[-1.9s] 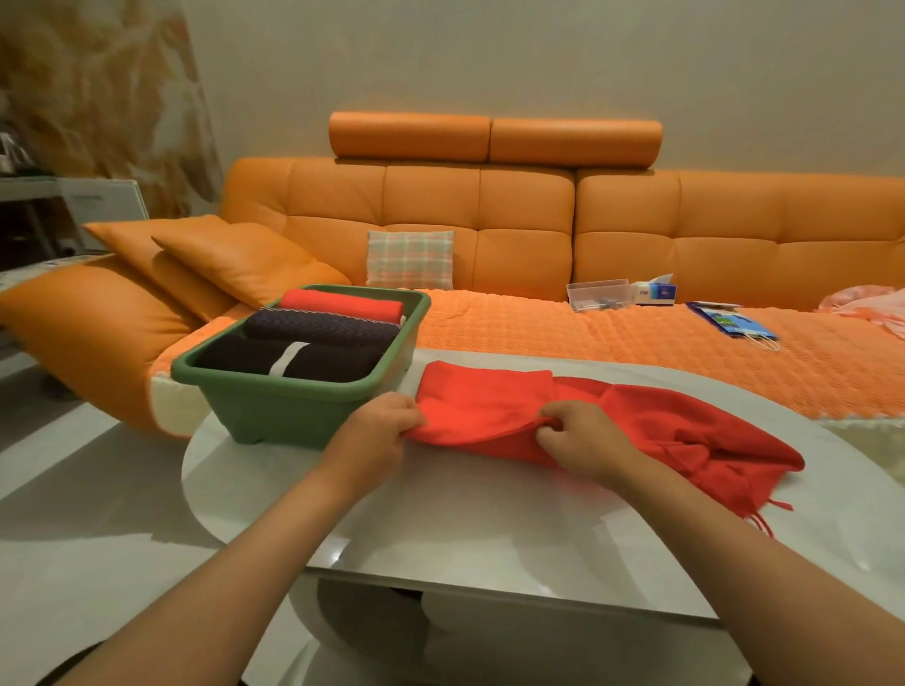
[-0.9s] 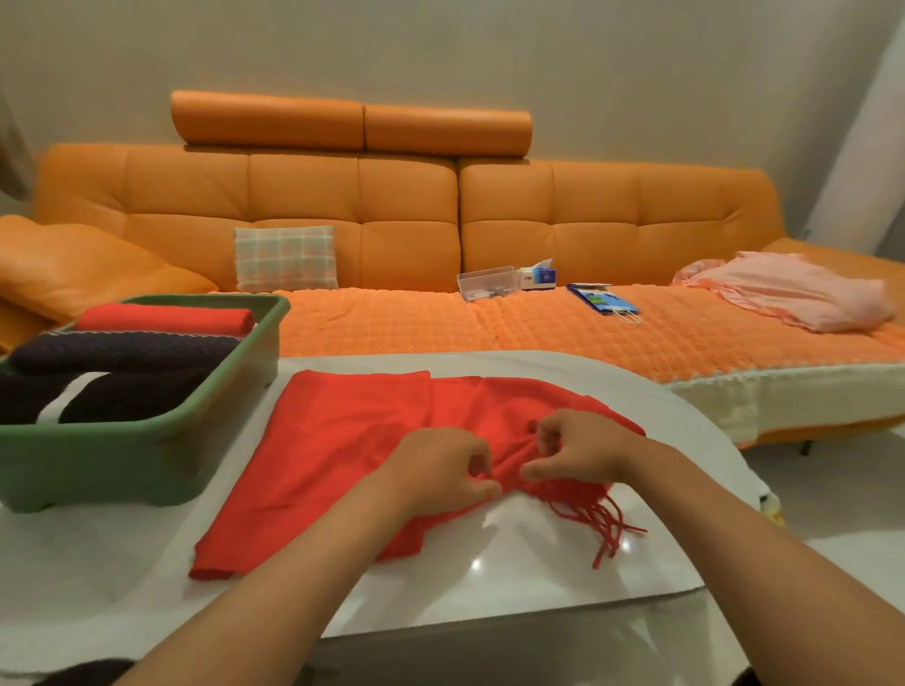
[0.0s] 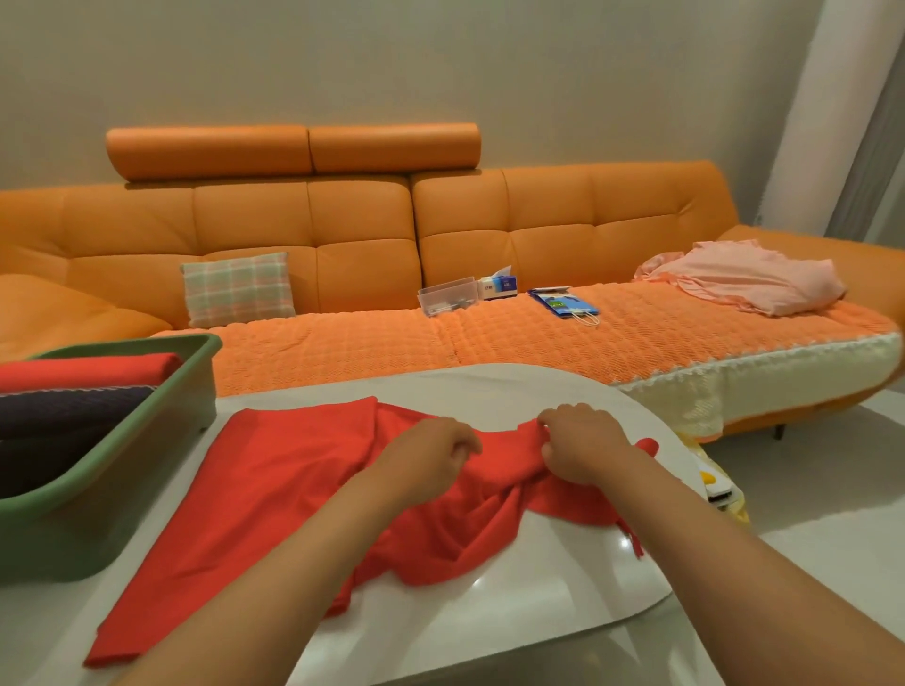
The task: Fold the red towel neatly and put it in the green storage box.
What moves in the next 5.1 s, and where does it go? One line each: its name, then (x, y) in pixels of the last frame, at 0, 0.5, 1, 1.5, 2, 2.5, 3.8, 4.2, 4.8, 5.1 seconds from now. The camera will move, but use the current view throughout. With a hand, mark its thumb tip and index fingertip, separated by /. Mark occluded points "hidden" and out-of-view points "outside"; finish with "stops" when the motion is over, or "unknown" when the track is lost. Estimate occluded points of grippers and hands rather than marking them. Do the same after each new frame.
red fringed towel: (361, 460) (433, 472) (399, 452) (414, 469) (439, 489) (440, 484) (451, 486) (449, 480) (433, 477) (426, 473)
left hand: (460, 444)/(479, 449) (476, 355)/(485, 358) (528, 470)/(507, 452) (575, 497)/(589, 504) (441, 401)/(464, 391) (447, 405)/(458, 406) (467, 345)/(472, 351) (449, 397)/(461, 388) (434, 404)/(436, 380) (384, 451)/(381, 446)
right hand: (547, 442)/(541, 425) (551, 346)/(536, 324) (544, 460)/(530, 430) (569, 429)/(544, 419) (538, 406)/(522, 388) (525, 413)/(527, 415) (534, 388)/(529, 393) (507, 406)/(498, 376) (458, 429)/(457, 392) (459, 455)/(460, 419)

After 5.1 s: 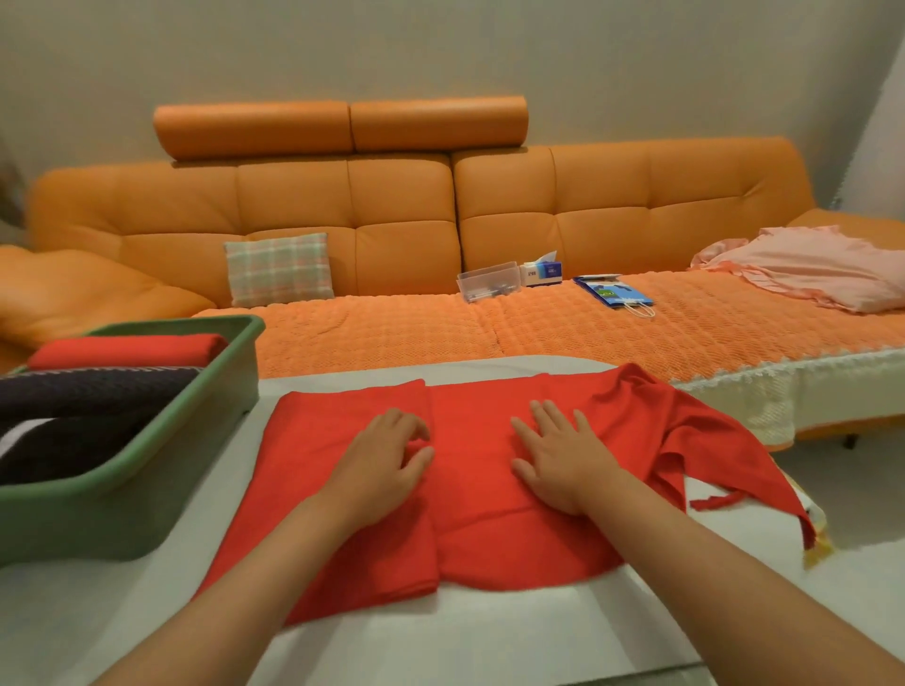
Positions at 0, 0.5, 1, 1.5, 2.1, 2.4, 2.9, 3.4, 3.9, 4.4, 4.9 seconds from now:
red fringed towel: (474, 474) (473, 466) (471, 468) (461, 485) (509, 507) (543, 490) (535, 489) (529, 483) (543, 485) (538, 502) (527, 491)
left hand: (432, 450)/(428, 442) (338, 562)/(366, 544) (319, 540)/(344, 529) (199, 521)/(200, 516) (449, 381)/(441, 389) (459, 461)/(493, 460) (476, 557)/(450, 520) (418, 542)/(410, 547) (438, 537)/(441, 543) (427, 528)/(398, 549) (405, 392)/(412, 380)
right hand: (509, 456)/(510, 417) (459, 546)/(430, 545) (400, 535)/(427, 556) (331, 558)/(347, 490) (467, 403)/(448, 401) (528, 447)/(553, 460) (569, 475)/(577, 481) (541, 496)/(517, 507) (607, 504)/(553, 498) (559, 517)/(584, 541) (523, 389)/(534, 411)

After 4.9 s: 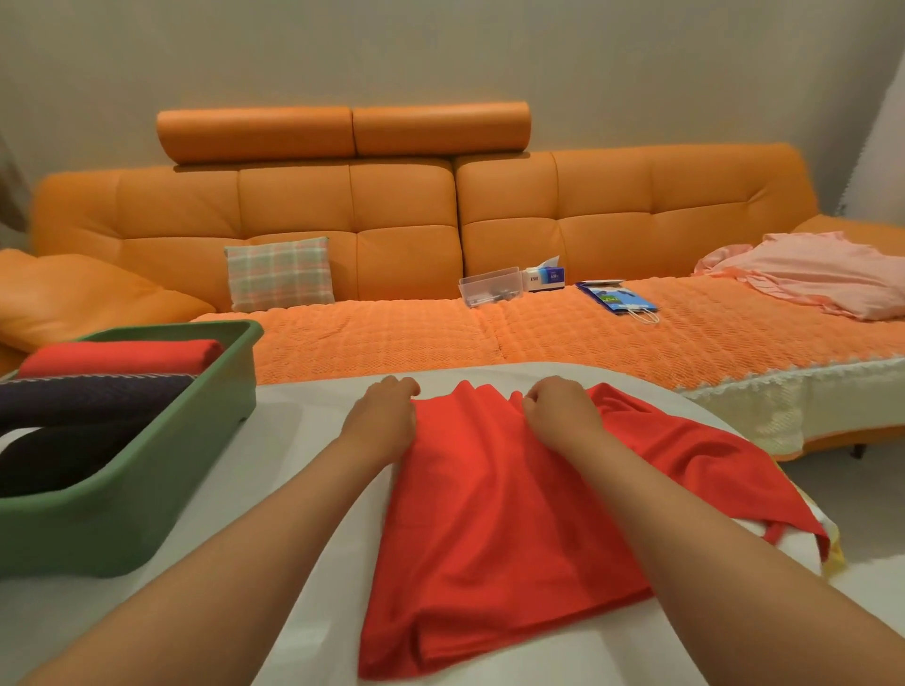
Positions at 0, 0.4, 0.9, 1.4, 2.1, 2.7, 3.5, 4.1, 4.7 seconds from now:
red fringed towel: (530, 502) (518, 488) (535, 501) (413, 500) (386, 478) (405, 467) (456, 493) (422, 470) (422, 464)
left hand: (406, 400)/(414, 387) (396, 377)/(395, 377) (493, 454)/(482, 415) (348, 450)/(353, 417) (556, 520)/(543, 484) (512, 501)/(506, 518) (540, 384)/(547, 393) (541, 441)/(535, 420) (508, 436)/(525, 410)
right hand: (527, 397)/(538, 420) (516, 363)/(523, 368) (534, 415)/(521, 401) (407, 459)/(413, 417) (595, 507)/(557, 447) (582, 479)/(584, 497) (567, 404)/(569, 403) (567, 439)/(563, 400) (554, 454)/(542, 421)

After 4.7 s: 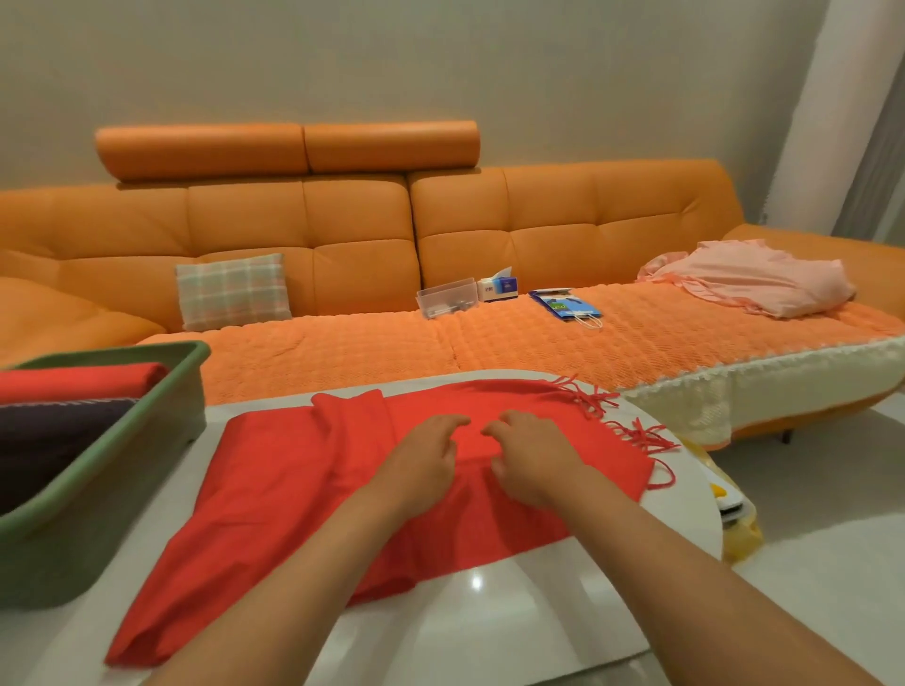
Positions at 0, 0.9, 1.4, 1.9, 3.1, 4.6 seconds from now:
red fringed towel: (368, 474) (386, 483) (383, 502) (391, 495) (390, 498) (418, 447)
left hand: (449, 442)/(465, 416) (174, 620)/(220, 599) (252, 472)/(278, 469) (293, 422)/(296, 407) (296, 455)/(297, 438) (579, 413)/(592, 413)
right hand: (493, 456)/(483, 426) (430, 523)/(395, 525) (372, 440)/(370, 444) (357, 399)/(359, 395) (398, 433)/(394, 402) (599, 419)/(604, 421)

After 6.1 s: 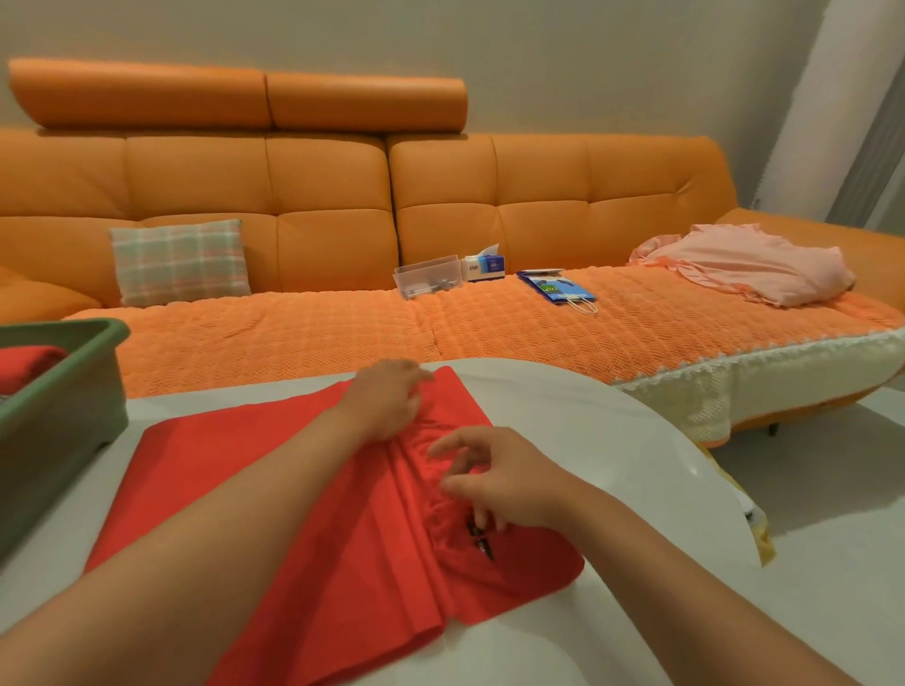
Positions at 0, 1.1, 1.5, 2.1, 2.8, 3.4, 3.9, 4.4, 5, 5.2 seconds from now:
red fringed towel: (353, 530) (262, 560) (210, 611) (200, 562) (158, 586) (210, 549) (210, 550) (228, 547) (283, 484) (267, 500)
left hand: (416, 392)/(429, 368) (220, 372)/(243, 381) (130, 443)/(147, 442) (135, 551)/(140, 494) outside (171, 595)/(181, 520) (202, 672)/(243, 576) outside/(190, 598) (266, 561)/(290, 520) (238, 547)/(266, 487)
right hand: (449, 485)/(429, 462) (265, 449)/(291, 470) (93, 616)/(93, 617) (212, 587)/(225, 511) (235, 565)/(248, 511) (216, 610)/(248, 512) outside/(245, 601) (351, 530)/(363, 557) (378, 467)/(378, 436) (325, 487)/(317, 475)

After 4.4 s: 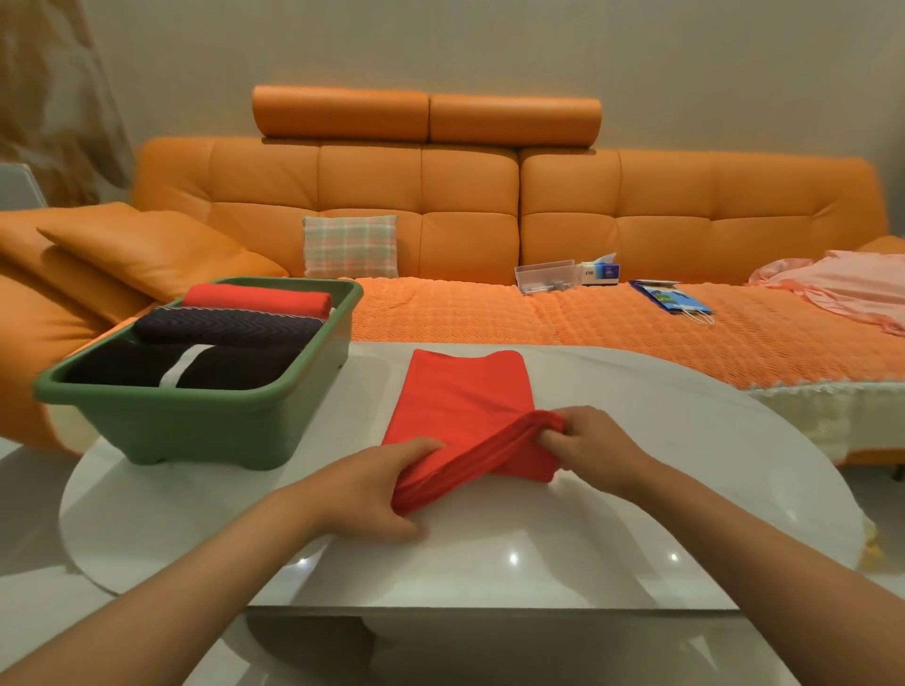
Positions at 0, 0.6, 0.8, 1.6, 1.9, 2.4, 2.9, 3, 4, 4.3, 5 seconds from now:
red fringed towel: (470, 424) (484, 401) (476, 409) (483, 406) (486, 403) (496, 415) (491, 407) (490, 406) (505, 414) (497, 418) (484, 413)
left hand: (424, 525)/(451, 447) (487, 440)/(493, 423) (467, 429)/(468, 403) (423, 455)/(402, 452) (458, 466)/(459, 404) (433, 412)/(429, 432) (452, 442)/(453, 409) (443, 432)/(447, 410) (455, 399)/(453, 404) (449, 390)/(441, 378) (429, 372)/(421, 395)
right hand: (542, 432)/(547, 452) (545, 404)/(544, 383) (516, 407)/(506, 400) (545, 449)/(510, 411) (540, 445)/(516, 420) (554, 394)/(561, 386) (522, 428)/(520, 411) (534, 438)/(519, 395) (558, 401)/(551, 399) (554, 392)/(537, 366) (531, 401)/(521, 388)

